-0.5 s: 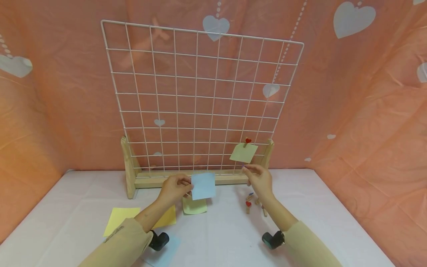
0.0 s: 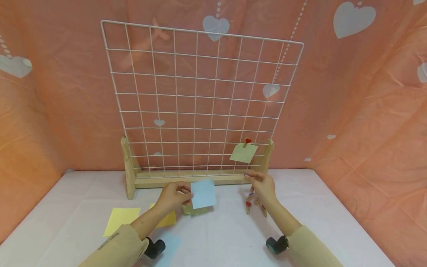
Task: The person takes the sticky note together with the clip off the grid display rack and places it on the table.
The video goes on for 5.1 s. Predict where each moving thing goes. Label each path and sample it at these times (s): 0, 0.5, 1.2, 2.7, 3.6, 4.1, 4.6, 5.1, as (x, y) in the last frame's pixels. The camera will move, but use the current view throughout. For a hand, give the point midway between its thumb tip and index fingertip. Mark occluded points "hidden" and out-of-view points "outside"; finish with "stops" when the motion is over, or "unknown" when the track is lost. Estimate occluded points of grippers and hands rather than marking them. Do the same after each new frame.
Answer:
blue sticky note: (203, 194) (203, 203) (202, 223) (205, 238) stops
wooden clip with purple heart: (245, 177) (246, 185) (245, 188) stops
left hand: (189, 194) (189, 203) (188, 220) (186, 215) (205, 183) (212, 172) (219, 160) (228, 153)
right hand: (243, 175) (245, 181) (245, 184) (249, 181) (251, 162) (253, 153) (250, 143) (247, 140)

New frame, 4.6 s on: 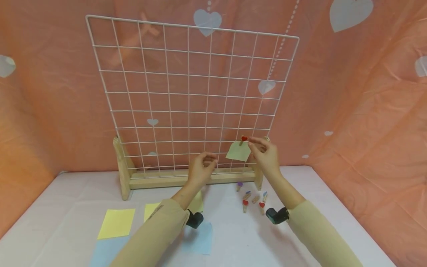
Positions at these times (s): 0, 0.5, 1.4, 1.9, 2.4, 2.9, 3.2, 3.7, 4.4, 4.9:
green sticky note: (239, 151) (239, 151) (240, 150) (240, 151) (240, 167) (231, 180) (229, 186) (227, 193) (226, 203) (226, 205)
wooden clip with red heart: (243, 140) (243, 140) (243, 141) (243, 140) (248, 142) (251, 153) (252, 159) (256, 168) (265, 178) (272, 183)
left hand: (214, 159) (224, 152) (231, 150) (230, 151) (227, 166) (219, 180) (217, 187) (215, 194) (214, 203) (214, 204)
right hand: (246, 141) (242, 138) (240, 137) (242, 137) (248, 141) (250, 150) (251, 157) (255, 165) (264, 176) (273, 181)

